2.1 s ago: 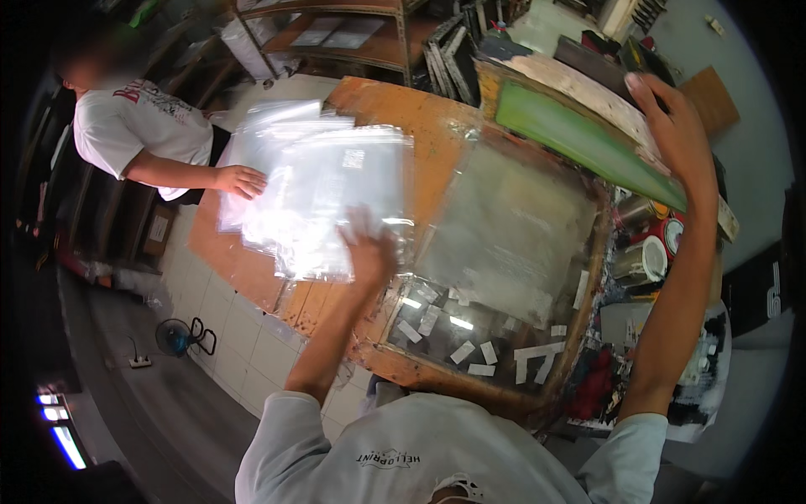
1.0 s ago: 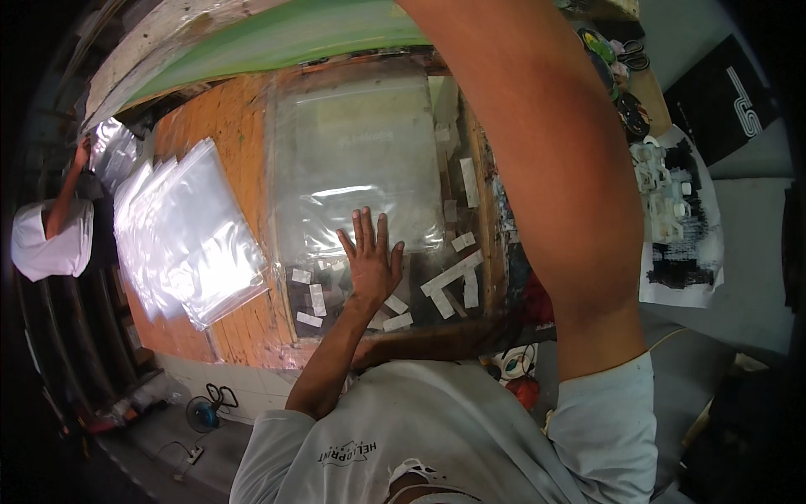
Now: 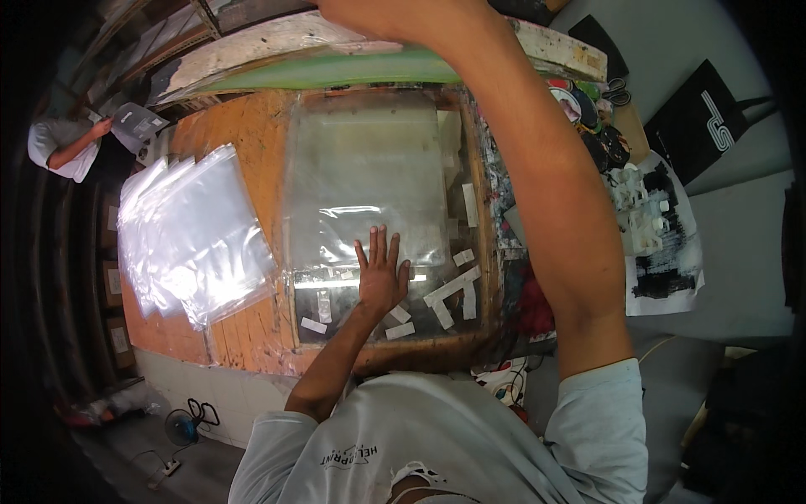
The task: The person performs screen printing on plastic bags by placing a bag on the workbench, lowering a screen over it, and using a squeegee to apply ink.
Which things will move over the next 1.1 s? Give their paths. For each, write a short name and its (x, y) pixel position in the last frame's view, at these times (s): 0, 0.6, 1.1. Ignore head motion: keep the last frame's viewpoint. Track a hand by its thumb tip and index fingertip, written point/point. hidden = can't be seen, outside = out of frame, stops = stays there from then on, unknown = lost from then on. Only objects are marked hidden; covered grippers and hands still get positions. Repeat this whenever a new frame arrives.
red-framed printing screen: (353, 63) (365, 152) (382, 189)
dark squeegee: hidden (371, 178) (392, 259)
clear plastic bag: (368, 189) (370, 256) hidden
left hand: (406, 263)/(394, 234) (356, 282)/(344, 248) (346, 289)/(356, 286)
right hand: outside (336, 183)/(349, 137) (392, 263)/(369, 234)

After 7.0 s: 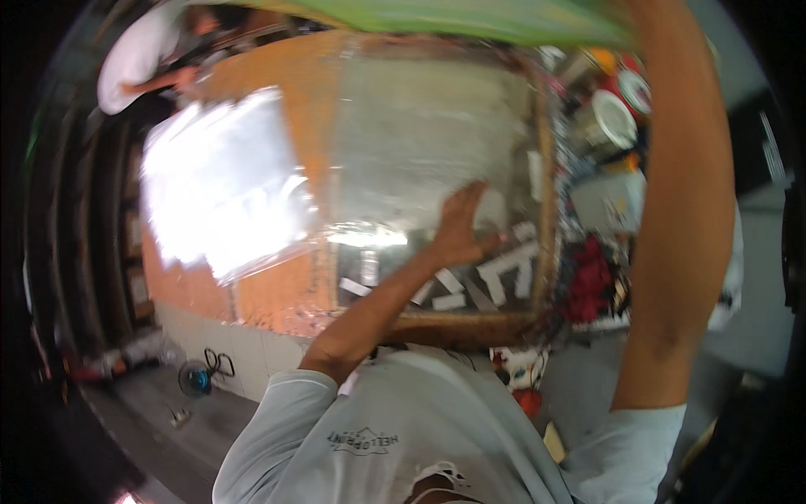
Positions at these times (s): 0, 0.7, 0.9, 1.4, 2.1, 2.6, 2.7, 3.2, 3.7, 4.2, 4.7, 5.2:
red-framed printing screen: (466, 18) outside outside (453, 59) (452, 131) (441, 141) (440, 141) (446, 144) (443, 142) (441, 146) (449, 119) outside
dark squeegee: hidden hidden hidden hidden (462, 199) (442, 56) (440, 65) (449, 232) (447, 170) (450, 90) (466, 202) outside
clear plastic bag: (403, 157) (398, 140) (435, 145) (430, 146) hidden hidden hidden hidden hidden hidden hidden (439, 146)
left hand: (502, 237)/(484, 183) (453, 194)/(444, 160) (484, 204)/(477, 170) (457, 229)/(446, 197) (385, 273)/(399, 258) (398, 266)/(403, 271) (399, 267)/(403, 268) (401, 258)/(408, 252) (397, 260)/(404, 252) (400, 264)/(400, 268) (392, 252)/(389, 236) (388, 71)/(387, 70)

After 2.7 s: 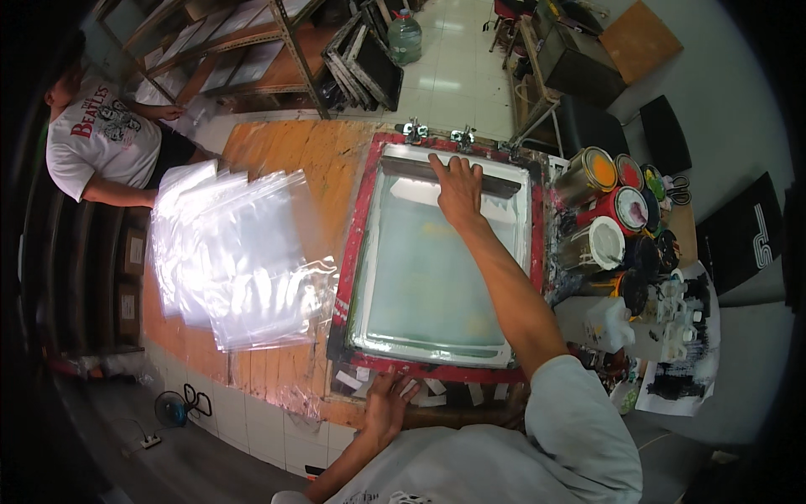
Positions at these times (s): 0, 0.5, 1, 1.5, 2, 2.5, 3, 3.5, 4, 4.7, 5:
red-framed printing screen: (441, 256) (446, 260) (443, 253) (441, 258) (451, 265) (425, 163) (462, 116) (477, 135) (486, 164) (495, 178) (490, 187)
dark squeegee: (450, 175) (439, 345) (444, 284) (456, 203) (455, 341) (440, 91) (456, 57) (467, 34) hidden hidden hidden
clear plastic bag: hidden hidden hidden hidden hidden (439, 256) (423, 249) (226, 269) hidden hidden hidden
clear plastic bag: (264, 262) (264, 262) (264, 262) (264, 262) (264, 262) (264, 262) (264, 262) (344, 254) (428, 246) (426, 252) (426, 254)
left hand: (390, 368)/(394, 367) (393, 359)/(400, 352) (389, 359)/(396, 349) (391, 364)/(391, 366) (387, 371)/(386, 354) (400, 177)/(399, 175) (346, 189)/(346, 187) (191, 285)/(177, 285) (472, 301)/(472, 270) unknown
right hand: (451, 185)/(431, 158) (439, 346)/(419, 319) (440, 287)/(426, 262) (449, 212)/(439, 178) (425, 350)/(429, 311) (460, 78)/(507, 116) (499, 4)/(529, 43) (498, 39)/(525, 36) (478, 42)/(520, 91) (486, 32)/(508, 70) (493, 56)/(514, 89)

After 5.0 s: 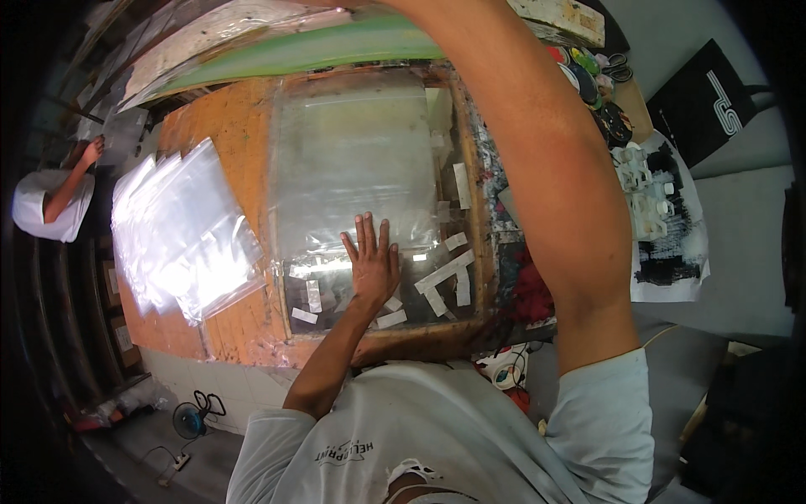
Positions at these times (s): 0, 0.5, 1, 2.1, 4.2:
red-framed printing screen: (315, 44) (316, 63) (324, 61) (369, 169) (329, 31)
clear plastic bag: (355, 174) (357, 176) (354, 172) hidden (246, 200)
left hand: (395, 247)/(382, 220) (395, 244)/(378, 219) (393, 243)/(377, 218) (338, 284)/(348, 282) (169, 228)/(169, 226)
right hand: outside outside outside (374, 177)/(350, 152) outside

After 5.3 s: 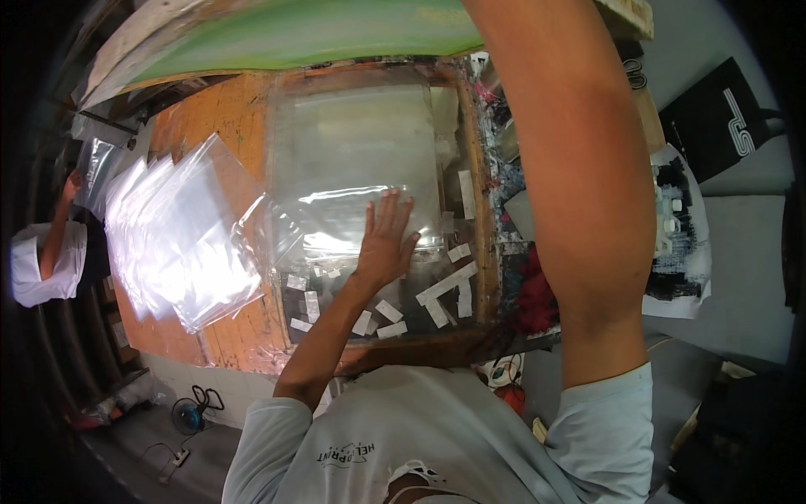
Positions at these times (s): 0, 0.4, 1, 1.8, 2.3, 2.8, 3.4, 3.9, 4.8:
red-framed printing screen: (315, 31) (309, 42) (290, 128) (362, 173) (369, 177) (370, 173) (367, 178) (342, 168) (252, 23)
dark squeegee: hidden hidden (298, 57) (363, 91) (380, 270) (374, 216) (373, 142) (364, 248) outside
clear plastic bag: (359, 176) (360, 182) (347, 203) hidden hidden hidden hidden hidden (361, 173)
left hand: (414, 236)/(405, 201) (397, 257)/(382, 226) (387, 266)/(364, 231) (337, 303)/(348, 300) (340, 295)/(349, 287) (338, 294)/(346, 284) (339, 300)/(342, 303) (305, 302)/(304, 281) (286, 117)/(286, 111)
right hand: outside outside (241, 90)/(296, 31) (365, 96)/(342, 76) (380, 273)/(349, 247) (373, 220)/(346, 197) (368, 153)/(346, 119) (331, 268)/(321, 208) outside

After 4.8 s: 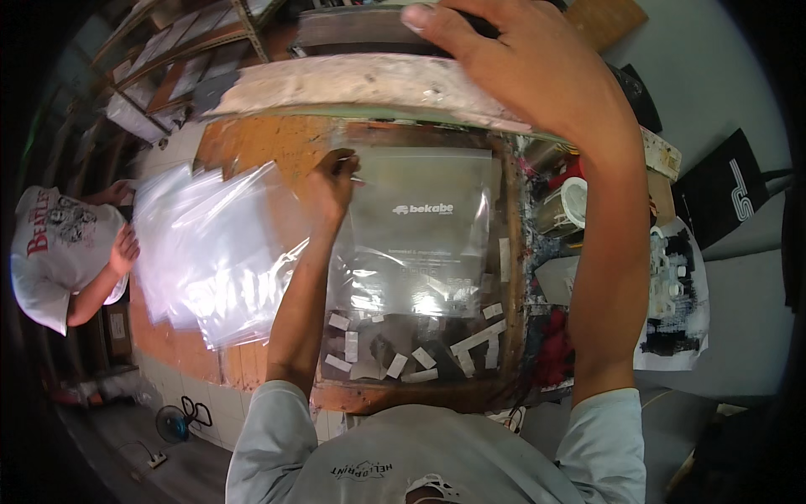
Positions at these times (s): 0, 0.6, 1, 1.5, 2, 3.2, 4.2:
red-framed printing screen: (403, 88) (413, 111) (412, 119) (484, 136) (471, 147) (419, 230) (422, 232)
dark squeegee: (403, 28) (419, 38) (403, 38) hidden hidden (421, 297) (431, 304)
clear plastic bag: (416, 229) (212, 252) (212, 252) (212, 252) (212, 252) hidden hidden
clear plastic bag: (246, 255) (321, 238) (376, 226) (408, 227) (403, 227) hidden hidden
left hand: (351, 164)/(350, 157) (178, 275)/(162, 278) (429, 272)/(423, 242) (435, 295)/(425, 265) (432, 307)/(424, 278) (374, 332)/(380, 330) (372, 343)/(372, 343)
right hand: (414, 14)/(456, 24) (442, 31)/(470, 28) (425, 44)/(464, 43) outside/(474, 53) (424, 23)/(460, 78) (420, 298)/(399, 275) (426, 310)/(406, 274)

